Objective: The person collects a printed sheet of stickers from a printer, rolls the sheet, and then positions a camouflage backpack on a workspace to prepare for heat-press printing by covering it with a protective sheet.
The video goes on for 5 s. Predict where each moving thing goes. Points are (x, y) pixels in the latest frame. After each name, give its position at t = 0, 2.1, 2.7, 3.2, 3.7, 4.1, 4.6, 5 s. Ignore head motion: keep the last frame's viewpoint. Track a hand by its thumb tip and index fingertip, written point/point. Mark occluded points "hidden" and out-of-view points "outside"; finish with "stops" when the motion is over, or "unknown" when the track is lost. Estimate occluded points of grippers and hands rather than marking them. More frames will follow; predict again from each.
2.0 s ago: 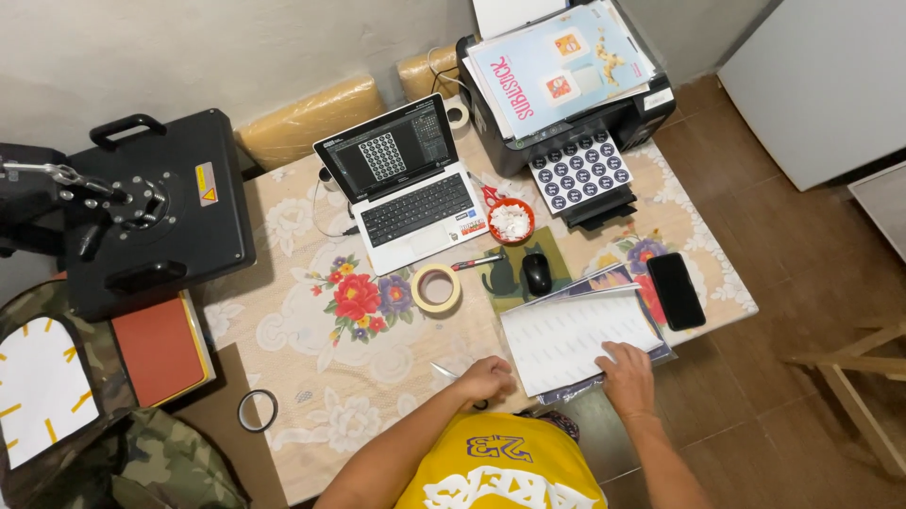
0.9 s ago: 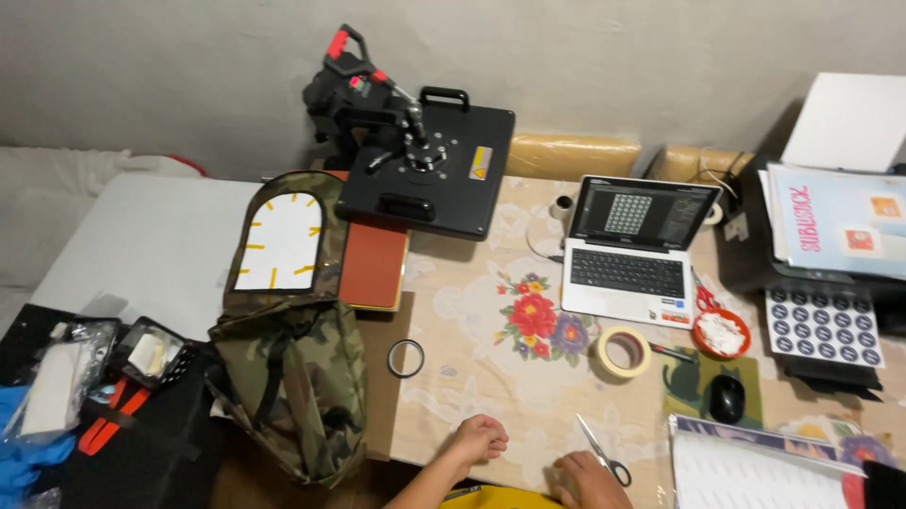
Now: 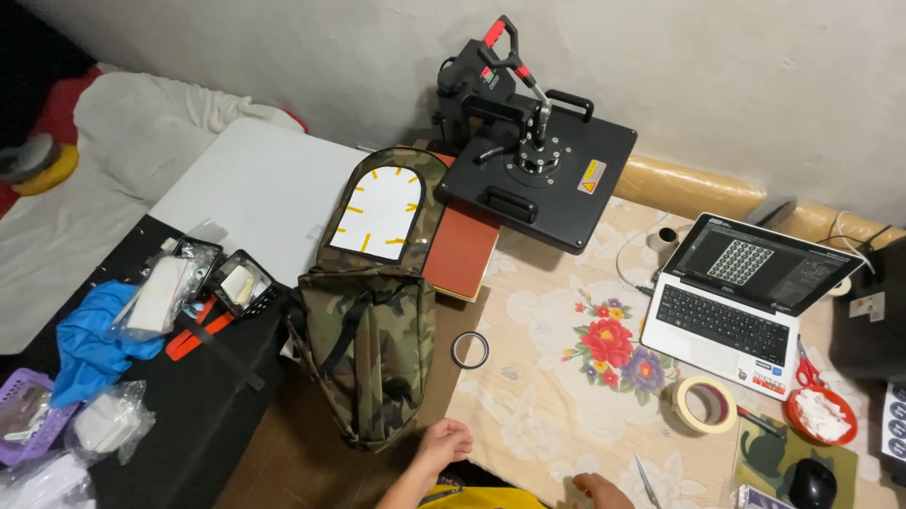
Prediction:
left hand: (468, 432)/(468, 432) (393, 410)/(378, 408) (376, 406)/(361, 392) (374, 405)/(361, 389) (371, 409)/(360, 394) (361, 405)/(347, 398) (356, 411)/(339, 403) (358, 399)/(336, 396)

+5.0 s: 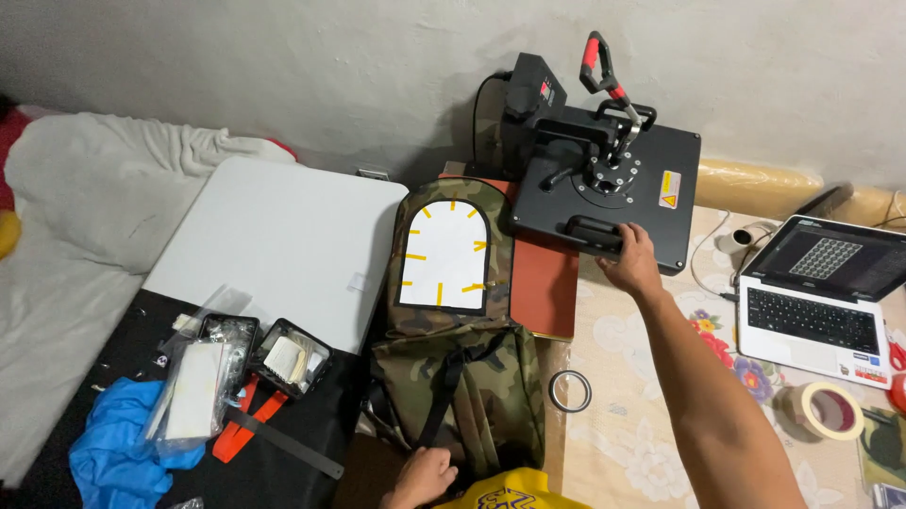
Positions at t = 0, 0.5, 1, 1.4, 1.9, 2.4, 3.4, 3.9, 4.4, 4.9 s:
camouflage backpack: (453, 339) (450, 341) (452, 343) (457, 346) (463, 348) (471, 347) (478, 355) stops
left hand: (456, 467)/(435, 472) (367, 352)/(356, 359) (391, 300)/(371, 300) (402, 291)/(396, 295) (414, 294)/(406, 293) (420, 296)/(407, 292) (421, 316)/(398, 308) (432, 323)/(411, 322) (432, 323)/(409, 320) (427, 330)/(397, 328)
right hand: (599, 260)/(618, 225) (503, 357)/(514, 323) (514, 353)/(521, 333) (518, 354)/(527, 335) (525, 355)/(534, 337) (530, 356)/(543, 339) (544, 344)/(552, 329) (545, 358)/(569, 335) (586, 413)/(589, 413) (552, 444)/(541, 438)

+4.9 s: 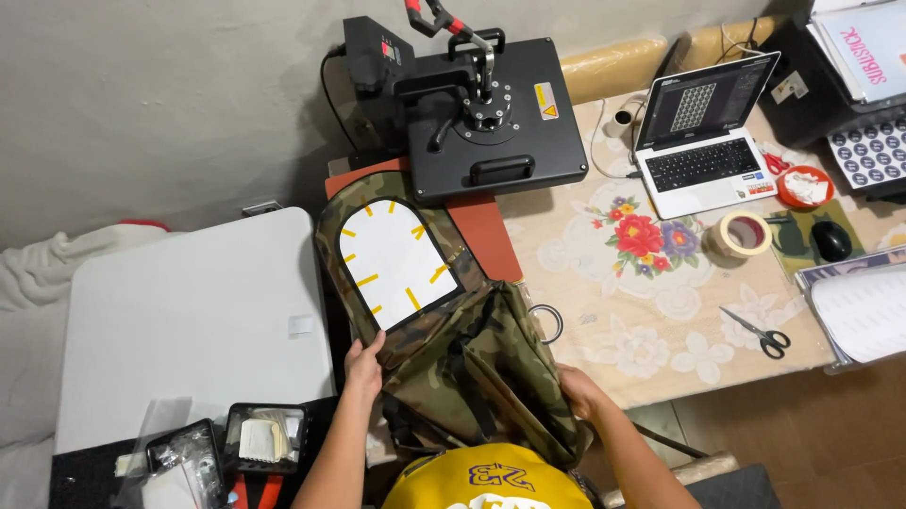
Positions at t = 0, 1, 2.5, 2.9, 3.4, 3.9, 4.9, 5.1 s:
brown protective sheet: (542, 377) (542, 377) (539, 321) (530, 322) (575, 329) (653, 316) (664, 288) (664, 288)
thin dark tape roll: (544, 324) (549, 331) (745, 228) stops
left hand: (385, 331)/(357, 343) (375, 328)/(352, 341) (536, 358)/(538, 345) (547, 417)/(552, 382) (540, 419)/(553, 381) (539, 406)/(547, 387) (563, 420)/(563, 395) (570, 430)/(564, 411)
right hand: (546, 372)/(534, 372) (559, 334)/(563, 342) (550, 357)/(550, 357) (547, 360)/(547, 369) (618, 322)/(624, 331) (746, 270)/(756, 281) (639, 290)/(648, 275) (556, 274)/(554, 273)

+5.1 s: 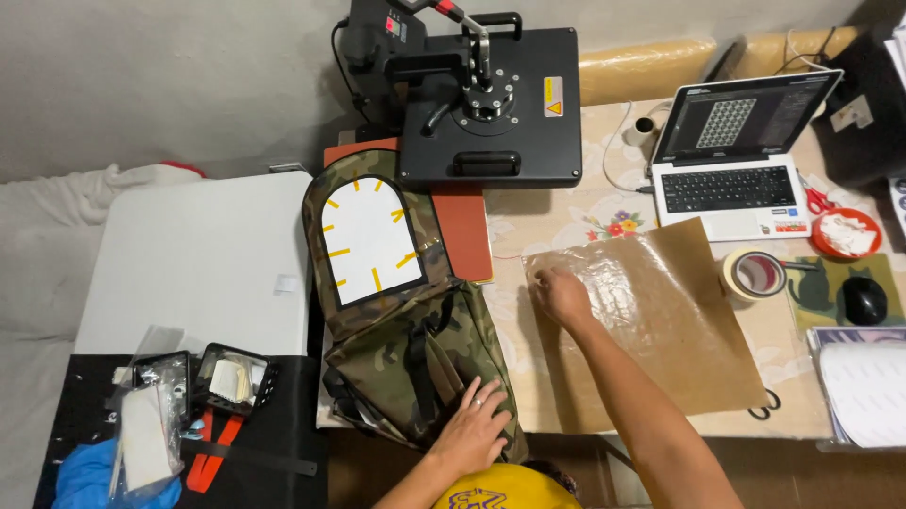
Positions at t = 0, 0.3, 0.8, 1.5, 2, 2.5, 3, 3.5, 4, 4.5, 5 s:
camouflage backpack: (401, 311) (400, 310) (398, 306) (396, 303) (393, 303) stops
brown protective sheet: (644, 325) (644, 325) (644, 325) (644, 325) (644, 325) (644, 325) (644, 325) (628, 316) (669, 324) (655, 381) (529, 378)
left hand: (506, 443)/(505, 423) (481, 457)/(477, 440) (500, 442)/(499, 429) (513, 437)/(511, 426) (516, 429)/(513, 420) (523, 427)/(521, 418) (533, 421)/(534, 410) (550, 386)/(542, 383) (569, 358)/(560, 352) (549, 347)/(559, 338) (393, 337)/(390, 297)
right hand: (537, 283)/(538, 281) (508, 258)/(509, 259) (504, 270)/(504, 269) (504, 273)/(503, 271) (503, 273)/(509, 268) (770, 186)/(797, 180) (689, 339)/(728, 335) (722, 322)/(719, 318) (763, 383)/(742, 353) (832, 436)/(813, 395) (716, 369)/(726, 356)

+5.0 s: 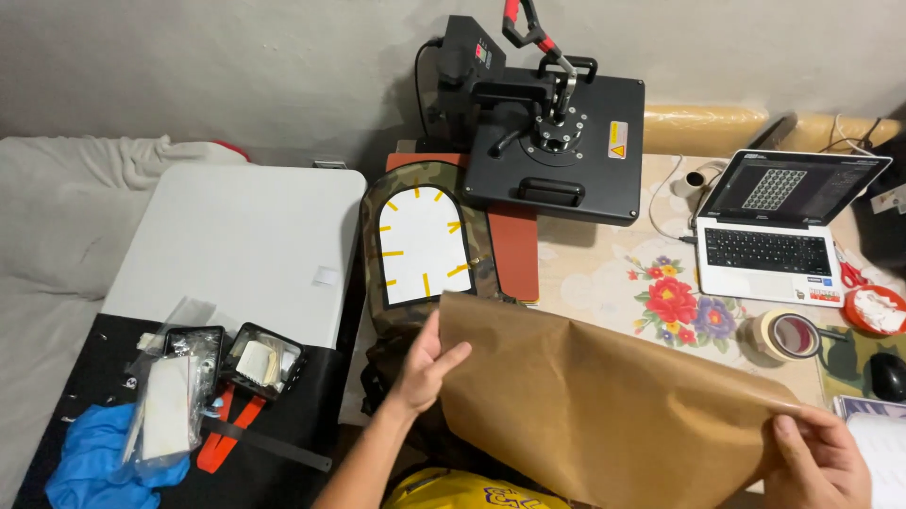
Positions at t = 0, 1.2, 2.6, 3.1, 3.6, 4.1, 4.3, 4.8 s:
brown protective sheet: (609, 403) (411, 317) (410, 290) (384, 346) (387, 366) (357, 323) (369, 295) (396, 265)
left hand: (468, 345)/(463, 306) (342, 289)/(326, 254) (360, 293)/(354, 265) (324, 363)/(332, 333) (325, 417)/(337, 383) (293, 381)/(306, 347) (306, 339)/(311, 298) (343, 279)/(347, 245)
right hand: (781, 421)/(792, 409) (535, 316)/(536, 310) (524, 304)/(527, 301) (527, 362)/(520, 355) (525, 411)/(517, 394) (524, 368)/(512, 349) (517, 317)/(510, 303) (515, 292)/(512, 282)

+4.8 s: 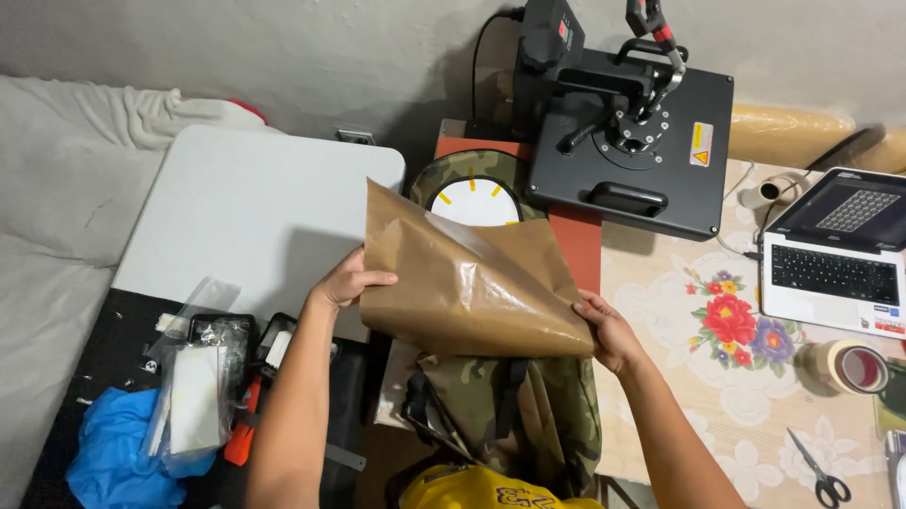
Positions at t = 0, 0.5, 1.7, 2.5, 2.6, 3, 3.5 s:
brown protective sheet: (474, 280) (478, 259) (478, 241) (487, 238) (487, 239) (477, 236) (468, 237)
left hand: (398, 282)/(402, 243) (409, 242)/(416, 204) (393, 239)/(371, 215) (399, 284)/(374, 261) (399, 286)/(375, 266) (404, 284)/(379, 274) (402, 286)/(381, 277)
right hand: (577, 305)/(572, 292) (578, 284)/(573, 276) (564, 255)/(571, 244) (577, 269)/(592, 260) (577, 274)/(593, 267) (549, 271)/(556, 262) (529, 262)/(529, 260)

